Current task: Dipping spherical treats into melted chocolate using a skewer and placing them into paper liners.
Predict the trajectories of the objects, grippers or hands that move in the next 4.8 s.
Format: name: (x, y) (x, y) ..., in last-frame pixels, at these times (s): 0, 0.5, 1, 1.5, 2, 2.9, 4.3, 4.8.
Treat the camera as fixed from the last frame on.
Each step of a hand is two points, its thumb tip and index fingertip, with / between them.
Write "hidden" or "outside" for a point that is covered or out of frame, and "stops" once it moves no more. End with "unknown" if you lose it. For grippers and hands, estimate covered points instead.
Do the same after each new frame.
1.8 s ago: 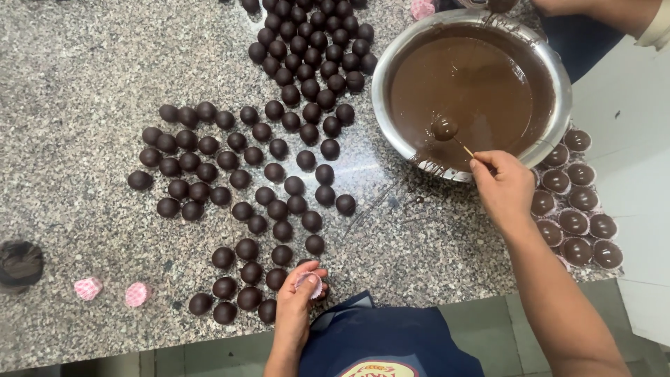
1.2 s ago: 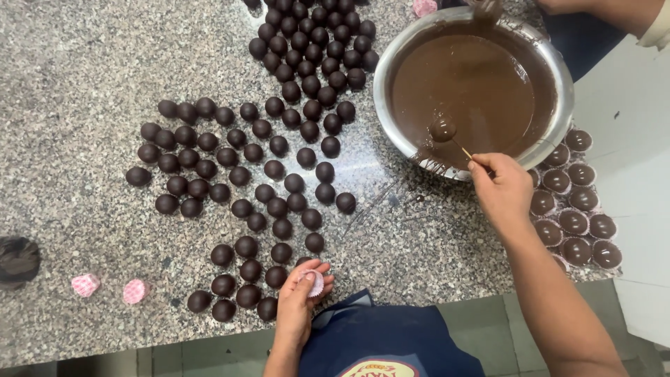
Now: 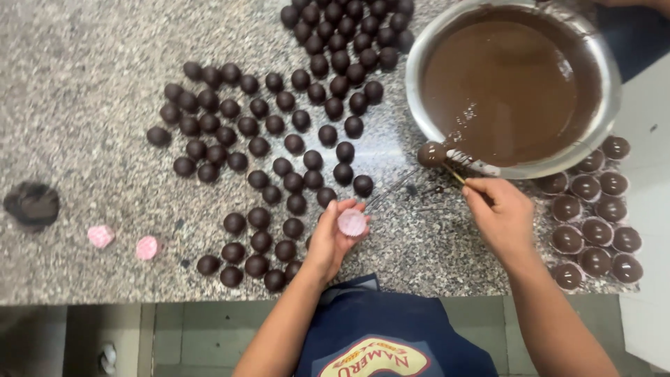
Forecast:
wooden skewer: (455, 175) (390, 230) (375, 243) (352, 245) (290, 254) (44, 234) outside outside
chocolate ball: (431, 154) (360, 213) (344, 228) (321, 238) (261, 251) (17, 237) outside outside
pink paper liner: (352, 222) (350, 224) (346, 230) (326, 237) (270, 248) (18, 238) outside outside
left hand: (330, 205)/(353, 202) (328, 204)/(355, 202) (322, 210)/(350, 206) (296, 225)/(323, 214) (232, 254)/(261, 234) (29, 310)/(51, 292) outside outside
right hand: (466, 191)/(469, 182) (404, 243)/(404, 234) (386, 252)/(385, 245) (367, 254)/(365, 246) (306, 263)/(304, 254) (50, 234)/(51, 228) outside outside

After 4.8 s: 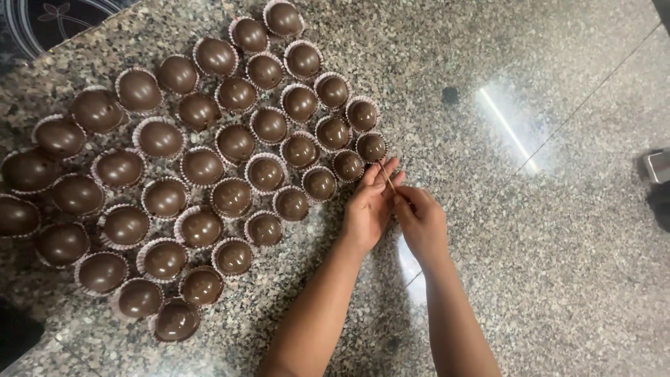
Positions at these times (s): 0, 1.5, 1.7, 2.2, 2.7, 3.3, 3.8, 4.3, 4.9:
wooden skewer: (388, 179) outside outside outside outside outside outside outside outside
chocolate ball: (371, 147) (393, 104) (393, 104) hidden hidden hidden hidden hidden hidden
pink paper liner: (371, 149) (391, 106) (391, 106) hidden hidden hidden hidden hidden hidden
left hand: (377, 184)/(384, 158) (450, 262)/(456, 229) (453, 305)/(461, 273) outside outside outside outside outside outside
right hand: (399, 200)/(399, 188) outside outside outside outside outside outside outside outside

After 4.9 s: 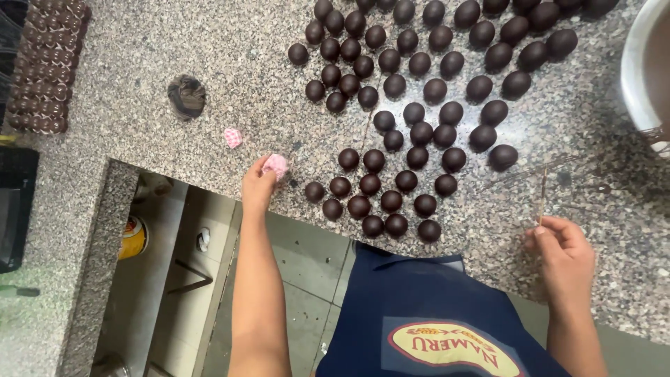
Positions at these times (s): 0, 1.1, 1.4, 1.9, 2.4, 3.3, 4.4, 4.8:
wooden skewer: (542, 198) (529, 195) (508, 213) (501, 220) (498, 221) (505, 202) outside outside
stack of pink paper liners: (275, 165) (256, 162) (249, 159) stops
pink paper liner: hidden (288, 176) (279, 189) (342, 178) (469, 210) (457, 201) (413, 194) (412, 193)
chocolate ball: (502, 157) (502, 157) (502, 157) (502, 157) (502, 157) (508, 162) outside outside
left hand: (272, 173)/(273, 159) (252, 165)/(247, 167) (284, 185)/(264, 172) (343, 172)/(347, 164) (478, 201)/(481, 196) (467, 187)/(476, 178) (419, 183)/(426, 174) (417, 183)/(424, 173)
right hand: (540, 230)/(539, 221) (531, 227)/(529, 218) (515, 232)/(513, 225) (511, 244)/(505, 237) (510, 242)/(503, 235) (513, 217)/(508, 214) outside outside

